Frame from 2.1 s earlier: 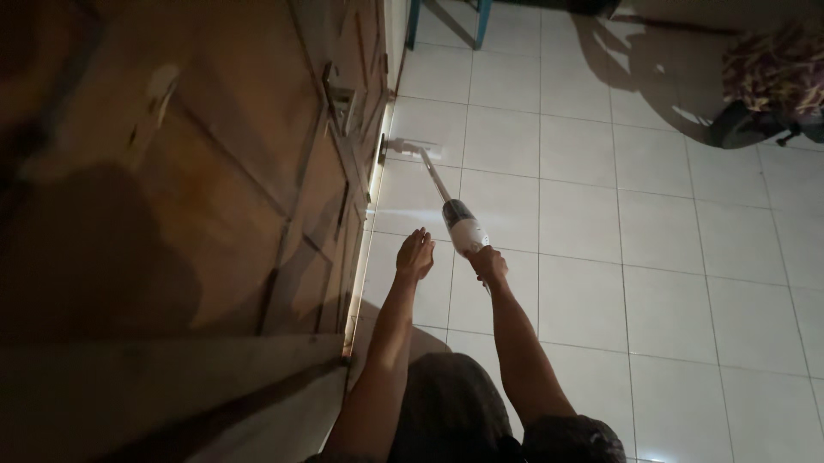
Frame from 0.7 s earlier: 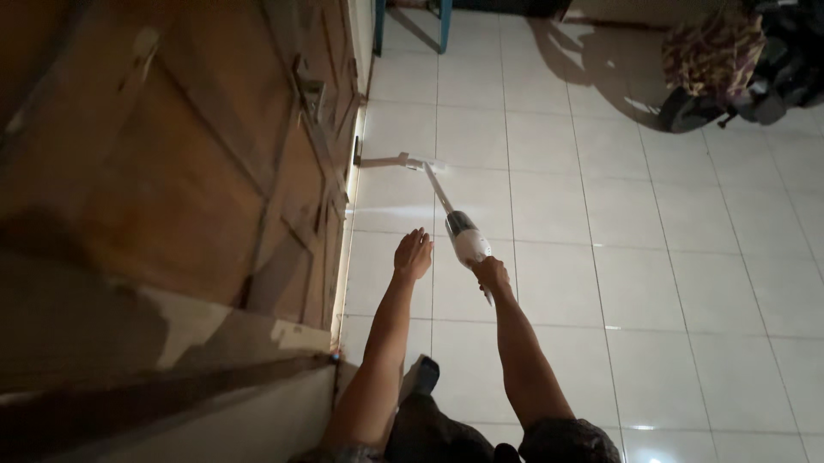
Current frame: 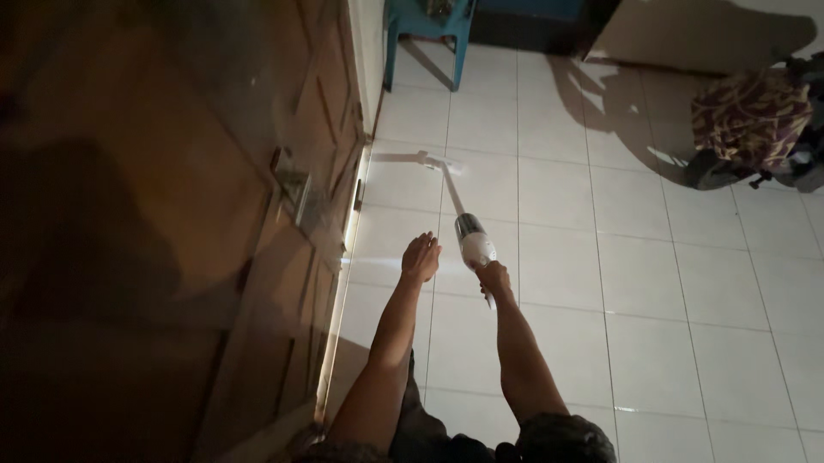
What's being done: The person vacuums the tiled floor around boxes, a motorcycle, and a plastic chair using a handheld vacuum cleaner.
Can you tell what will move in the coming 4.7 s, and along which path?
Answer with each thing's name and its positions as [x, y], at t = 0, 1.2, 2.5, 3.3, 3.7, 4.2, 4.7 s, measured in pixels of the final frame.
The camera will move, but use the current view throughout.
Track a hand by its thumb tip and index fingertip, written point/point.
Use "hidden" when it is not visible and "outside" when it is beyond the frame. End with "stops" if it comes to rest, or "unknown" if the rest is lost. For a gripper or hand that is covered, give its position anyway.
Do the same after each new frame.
white handheld stick vacuum cleaner: [467, 226] [449, 152] [435, 113] [454, 171] [454, 170] [440, 131] [443, 135]
left hand: [441, 246]/[434, 237] [435, 181]/[428, 174] [411, 134]/[404, 122] [429, 178]/[421, 164] [427, 177]/[419, 165] [422, 152]/[416, 142] [425, 153]/[419, 144]
right hand: [468, 261]/[480, 278] [449, 185]/[466, 199] [433, 144]/[446, 162] [462, 207]/[481, 219] [459, 207]/[478, 223] [436, 162]/[453, 180] [442, 166]/[456, 182]

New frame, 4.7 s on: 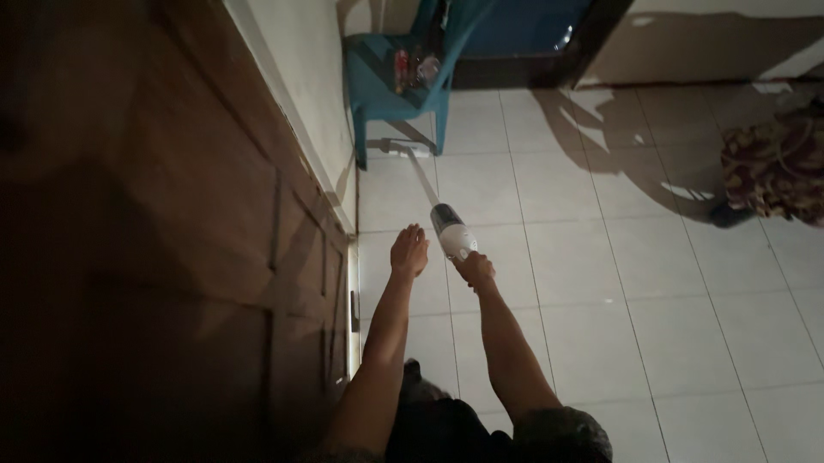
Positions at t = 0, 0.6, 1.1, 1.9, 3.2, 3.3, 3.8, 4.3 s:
white handheld stick vacuum cleaner: [445, 217] [478, 276] [492, 278] [496, 221] [501, 314] [503, 322] [512, 358] [510, 405]
left hand: [428, 242]/[420, 229] [459, 291]/[451, 276] [475, 298]/[469, 281] [468, 240]/[461, 227] [482, 328]/[475, 310] [482, 337]/[475, 319] [481, 369]/[473, 349] [487, 409]/[479, 388]
right hand: [449, 255]/[466, 267] [486, 320]/[507, 328] [490, 320]/[512, 331] [488, 256]/[502, 271] [497, 359]/[516, 376] [500, 365]/[517, 384] [510, 406]/[526, 424] [511, 459]/outside

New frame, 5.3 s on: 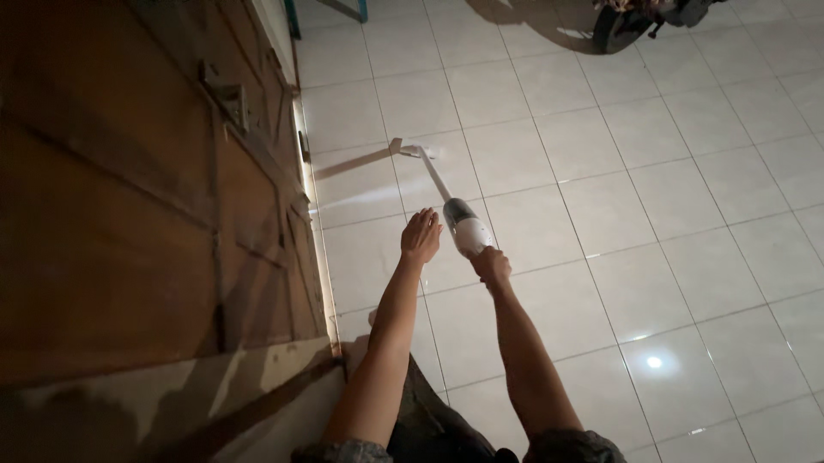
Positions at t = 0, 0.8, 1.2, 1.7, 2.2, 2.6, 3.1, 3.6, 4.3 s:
white handheld stick vacuum cleaner: [458, 212] [464, 156] [473, 167] [492, 201] [499, 195] [500, 175] [507, 146] [510, 125] [505, 171]
left hand: [441, 227]/[434, 214] [447, 185]/[439, 173] [448, 183]/[442, 171] [468, 215]/[461, 201] [478, 203]/[471, 190] [479, 178]/[473, 166] [482, 152]/[476, 142] [475, 151]/[469, 143] [485, 181]/[480, 169]
right hand: [463, 249]/[480, 263] [461, 188]/[475, 203] [475, 202]/[489, 219] [494, 237]/[514, 250] [501, 232]/[514, 247] [499, 210]/[511, 225] [505, 181]/[515, 196] [507, 161]/[516, 175] [499, 207]/[514, 225]

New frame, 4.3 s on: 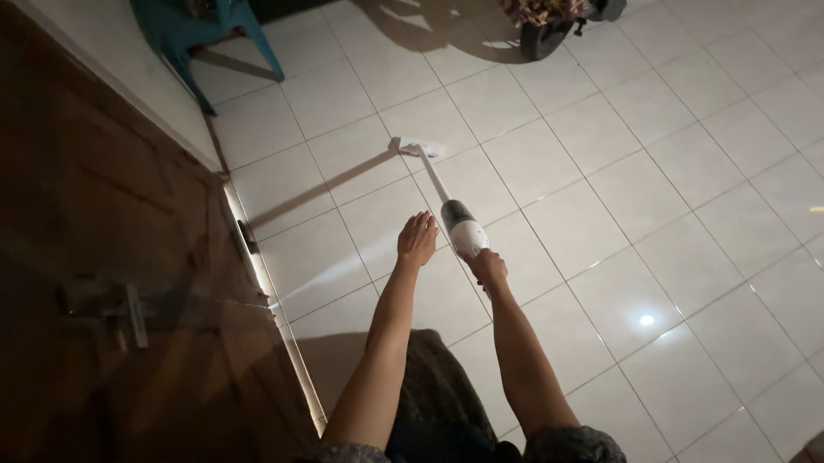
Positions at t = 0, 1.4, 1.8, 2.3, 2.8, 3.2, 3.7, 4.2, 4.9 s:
white handheld stick vacuum cleaner: [456, 215] [474, 222] [478, 195] [485, 228] [492, 250] [489, 249] [495, 223] [505, 211] [505, 252]
left hand: [438, 229]/[430, 216] [456, 232]/[450, 219] [452, 224]/[448, 212] [458, 243]/[453, 229] [467, 262]/[463, 247] [467, 260]/[463, 245] [474, 234]/[471, 221] [473, 226]/[470, 213] [473, 252]/[473, 239]
right hand: [457, 254]/[476, 267] [475, 262]/[487, 272] [474, 228]/[487, 242] [482, 264]/[493, 278] [494, 287]/[510, 305] [486, 285]/[504, 302] [490, 261]/[499, 274] [494, 244]/[503, 263] [494, 287]/[504, 308]

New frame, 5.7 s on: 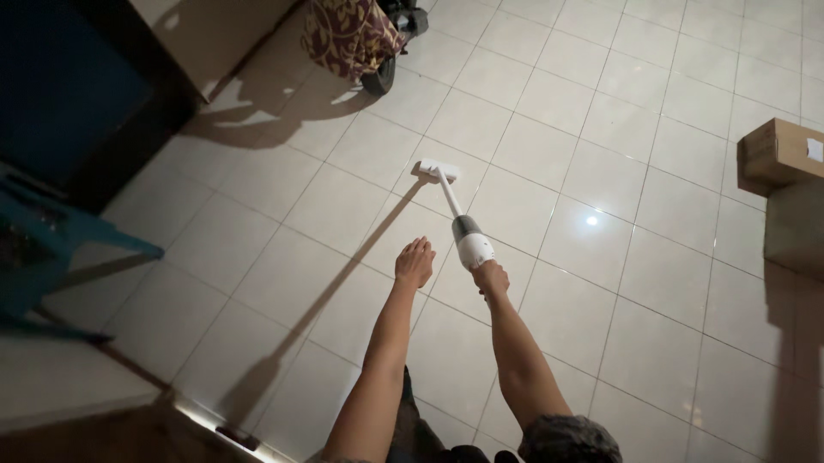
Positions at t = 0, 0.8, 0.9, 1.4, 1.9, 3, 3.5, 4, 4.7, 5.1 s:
white handheld stick vacuum cleaner: [465, 229] [466, 241] [467, 246] [472, 251] [477, 209] [456, 228] [453, 203] [449, 147] [446, 117] [439, 95]
left hand: [434, 253]/[427, 242] [438, 259]/[432, 247] [440, 264]/[435, 252] [440, 266]/[434, 254] [438, 232]/[431, 222] [433, 243]/[426, 232] [426, 220]/[418, 212] [423, 173]/[416, 167] [419, 143]/[412, 138] [412, 130]/[405, 126]
right hand: [471, 266]/[483, 275] [469, 278]/[484, 292] [471, 285]/[486, 296] [480, 291]/[494, 300] [481, 246]/[491, 254] [473, 272]/[481, 276] [465, 245]/[473, 249] [457, 185]/[465, 188] [450, 153]/[457, 158] [444, 130]/[451, 134]

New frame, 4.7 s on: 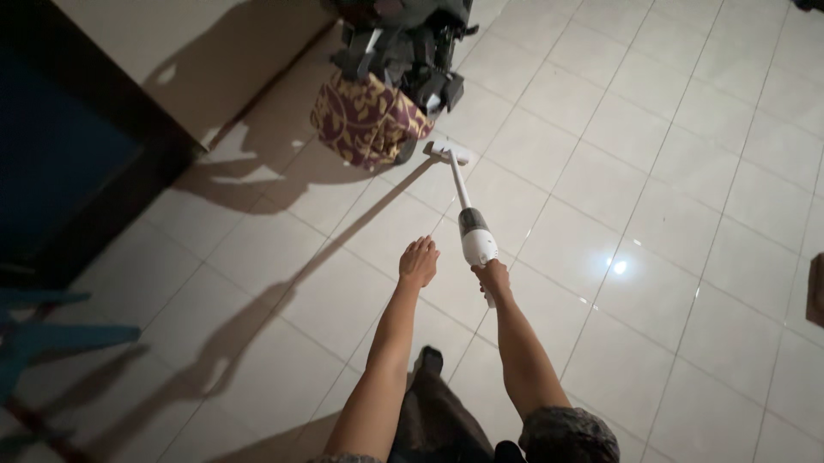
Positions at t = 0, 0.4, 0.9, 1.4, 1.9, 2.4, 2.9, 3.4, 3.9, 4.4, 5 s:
white handheld stick vacuum cleaner: [472, 223] [467, 195] [458, 224] [458, 280] [454, 324] [430, 307] [412, 238] [397, 255] [408, 292] [391, 260] [371, 195]
left hand: [438, 253]/[431, 242] [432, 235]/[425, 225] [432, 247]/[425, 235] [430, 296]/[421, 281] [428, 344]/[418, 327] [406, 334]/[395, 319] [383, 278]/[373, 266] [366, 286]/[356, 276] [375, 316]/[363, 303] [363, 288]/[352, 275] [342, 243]/[333, 234]
right hand: [473, 268]/[481, 270] [469, 237]/[476, 240] [462, 271]/[470, 273] [469, 335]/[478, 330] [479, 382]/[488, 378] [452, 359]/[462, 358] [427, 284]/[436, 281] [414, 303]/[426, 301] [443, 337]/[454, 330] [416, 305]/[429, 302] [386, 235]/[396, 228]

